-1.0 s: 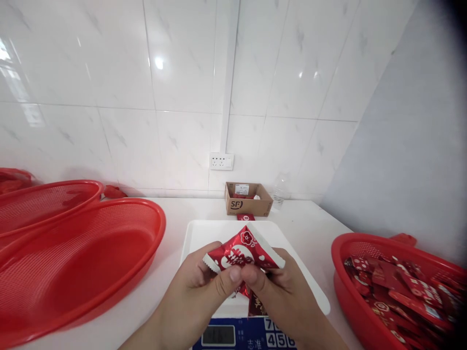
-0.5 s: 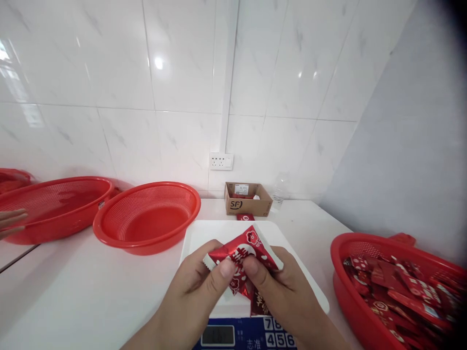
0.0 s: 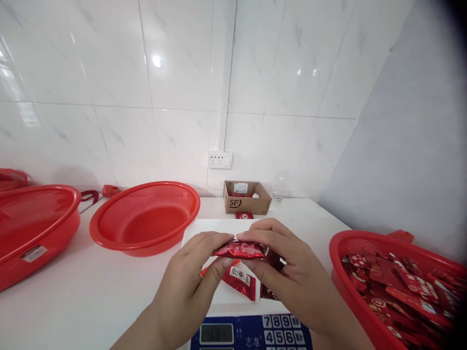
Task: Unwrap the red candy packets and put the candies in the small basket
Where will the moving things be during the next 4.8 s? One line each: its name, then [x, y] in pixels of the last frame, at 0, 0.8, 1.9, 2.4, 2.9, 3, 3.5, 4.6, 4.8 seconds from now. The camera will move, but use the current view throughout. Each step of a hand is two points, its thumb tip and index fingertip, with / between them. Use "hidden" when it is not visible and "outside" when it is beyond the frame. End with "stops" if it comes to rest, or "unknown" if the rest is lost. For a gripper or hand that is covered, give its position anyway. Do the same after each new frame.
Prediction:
red candy packet with white edges: [239, 250] [232, 254] [224, 258] [227, 252] [226, 251] [222, 245] [219, 249] [223, 278] [224, 280]
dark red candy packet: [270, 282] [265, 277] [261, 282] [259, 291] [257, 295] [256, 294] [261, 287] [257, 313] [257, 314]
left hand: [227, 254]/[238, 241] [224, 257]/[228, 263] [229, 259]/[229, 269] [224, 249]/[229, 252] [227, 249]/[229, 251] [229, 248]/[231, 244] [225, 243]/[225, 248] [231, 253]/[225, 282] [230, 254]/[227, 282]
right hand: [246, 256]/[232, 240] [239, 261]/[231, 239] [238, 263]/[231, 264] [229, 263]/[226, 258] [228, 257]/[229, 260] [229, 251]/[228, 254] [237, 250]/[231, 252] [220, 269]/[235, 297] [221, 271]/[237, 300]

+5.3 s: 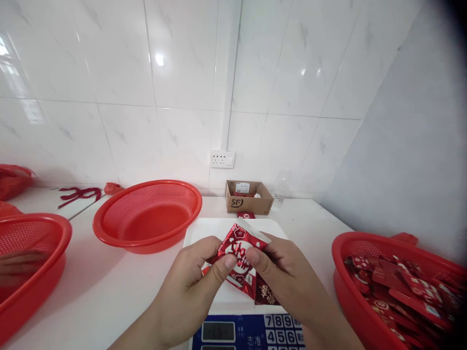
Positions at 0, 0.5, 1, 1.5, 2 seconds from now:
red candy packet with white edges: [239, 253] [234, 244] [244, 236] stops
dark red candy packet: [266, 291] [279, 263] [271, 263] [242, 251] [244, 253]
left hand: [239, 250]/[233, 274] [223, 242]/[224, 233] [236, 269]/[241, 254] [234, 244]/[238, 260] [232, 247]/[233, 263]
right hand: [239, 241]/[239, 264] [268, 215]/[260, 218] [259, 219]/[253, 220] [241, 241]/[238, 244] [229, 257]/[237, 274]

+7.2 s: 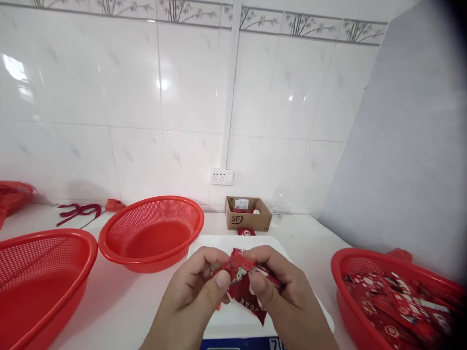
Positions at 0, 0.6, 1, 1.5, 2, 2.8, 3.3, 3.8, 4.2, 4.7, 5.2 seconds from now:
small red candy packet: [239, 262] [231, 281] [222, 285] [233, 315] stops
dark red SUGAR candy packet: [247, 292] [252, 309] [288, 265] [268, 269] [233, 265] [223, 260] [225, 274] [227, 288] stops
red candy packet with round white logo: hidden hidden hidden hidden [258, 291] [277, 256] [248, 259] [236, 264] [232, 273] [232, 261] [235, 261]
left hand: [229, 265]/[232, 269] [241, 279]/[240, 312] [239, 278]/[241, 282] [254, 282]/[256, 282] [219, 255]/[220, 266] [225, 253]/[224, 267] [243, 266]/[243, 270] [225, 252]/[222, 282] [239, 264]/[228, 299] [232, 251]/[225, 281] [236, 258]/[232, 276]
right hand: [243, 267]/[237, 277] [240, 274]/[243, 300] [283, 240]/[276, 239] [261, 248]/[253, 240] [232, 273]/[232, 279] [266, 241]/[262, 235] [249, 259]/[246, 224] [235, 261]/[235, 246] [237, 265]/[247, 292] [254, 244]/[258, 271] [265, 250]/[260, 243]

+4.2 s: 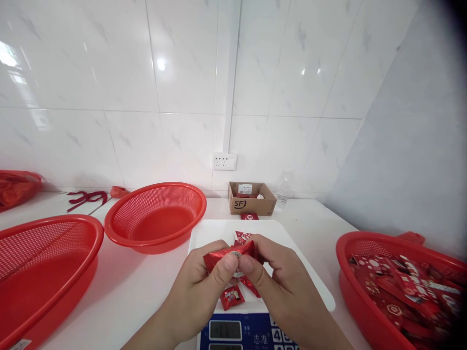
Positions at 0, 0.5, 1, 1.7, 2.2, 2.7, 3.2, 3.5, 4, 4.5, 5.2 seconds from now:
red candy packet with white edges: [244, 237] [244, 237] [244, 237] [244, 237] [244, 237] [244, 237] [244, 237] [244, 237] [244, 237] [244, 237] [218, 204]
dark red candy packet: [246, 254] [246, 254] [246, 254] [246, 254] [246, 254] [246, 254] [263, 250] [251, 259] hidden hidden hidden
red candy packet with white rectangular label: [250, 284] [250, 284] [250, 284] [250, 284] [250, 284] [250, 284] [302, 269] [296, 272] [286, 279] stops
dark red SUGAR candy packet: [227, 269] [227, 269] [227, 269] [235, 265] [352, 228] [425, 222] [424, 223] [426, 224] [414, 224] [394, 222] [395, 225]
red candy packet with round white logo: [230, 257] [231, 244] [235, 244] [366, 222] [352, 245] [398, 247] [394, 248] [398, 250] [387, 249] [371, 246] [373, 248]
left hand: [237, 248]/[226, 281] [231, 235]/[224, 264] [236, 242]/[233, 259] [237, 255]/[247, 259] [330, 207]/[316, 201] [258, 325]/[250, 254] [289, 281]/[270, 237] [270, 270]/[264, 256] [229, 219]/[226, 213] [214, 229]/[216, 216] [209, 210]/[207, 203]
right hand: [235, 249]/[245, 275] [255, 228]/[259, 255] [266, 234]/[261, 227] [339, 215]/[348, 203] [308, 224]/[308, 193] [387, 203]/[396, 199] [384, 203]/[388, 199] [386, 202]/[389, 199] [378, 202]/[380, 198] [359, 201]/[361, 197] [361, 204]/[362, 198]

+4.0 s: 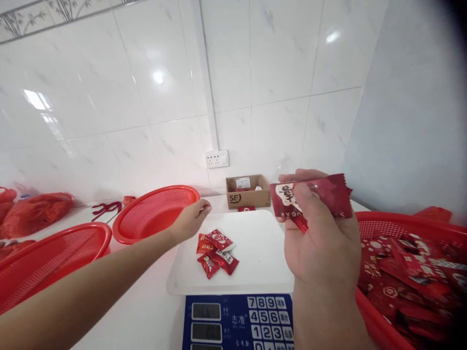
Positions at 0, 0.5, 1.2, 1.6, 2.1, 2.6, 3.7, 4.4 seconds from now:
red candy packet with white edges: [220, 239] [220, 239] [189, 201] hidden hidden hidden hidden hidden
red candy packet with white rectangular label: [225, 259] [225, 259] [225, 259] [225, 259] [215, 224] hidden [164, 208] [164, 208]
small red candy packet: [209, 264] [209, 264] [209, 264] [209, 264] [220, 243] [221, 234] hidden hidden
dark red SUGAR candy packet: [310, 198] [297, 199] [294, 201] [290, 201] [283, 202] [282, 203] [237, 211] [184, 236]
red candy packet with round white logo: [301, 224] [290, 223] [288, 225] [285, 225] [280, 227] [279, 228] hidden [220, 232]
left hand: [212, 213]/[211, 208] [199, 224]/[202, 212] [194, 208]/[194, 202] [193, 225]/[194, 209] [233, 253]/[228, 226] [226, 237]/[225, 229] [229, 231]/[233, 238] [194, 229]/[203, 246]
right hand: [294, 181]/[297, 178] [281, 183]/[282, 179] [280, 185]/[281, 180] [276, 186]/[276, 182] [269, 190]/[266, 187] [268, 191]/[265, 188] [227, 201]/[224, 198] [197, 219]/[206, 243]

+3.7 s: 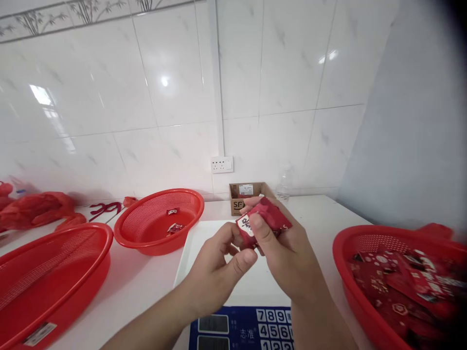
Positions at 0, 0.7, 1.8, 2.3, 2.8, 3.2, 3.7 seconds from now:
dark red SUGAR candy packet: [261, 221] [211, 246] [232, 268] [226, 267] [217, 267] [207, 266] [207, 266]
red candy packet with round white logo: hidden [235, 240] [251, 232] [214, 251] [199, 251] [225, 251] [242, 266]
left hand: [252, 241]/[250, 247] [212, 237]/[220, 254] [230, 262]/[229, 275] [222, 245]/[226, 251] [201, 232]/[204, 253] [223, 238]/[226, 250] [229, 272]/[238, 280]
right hand: [250, 210]/[244, 206] [219, 227]/[226, 252] [239, 219]/[234, 216] [218, 234]/[214, 203] [201, 249]/[226, 277] [231, 224]/[229, 231] [231, 229]/[227, 236]

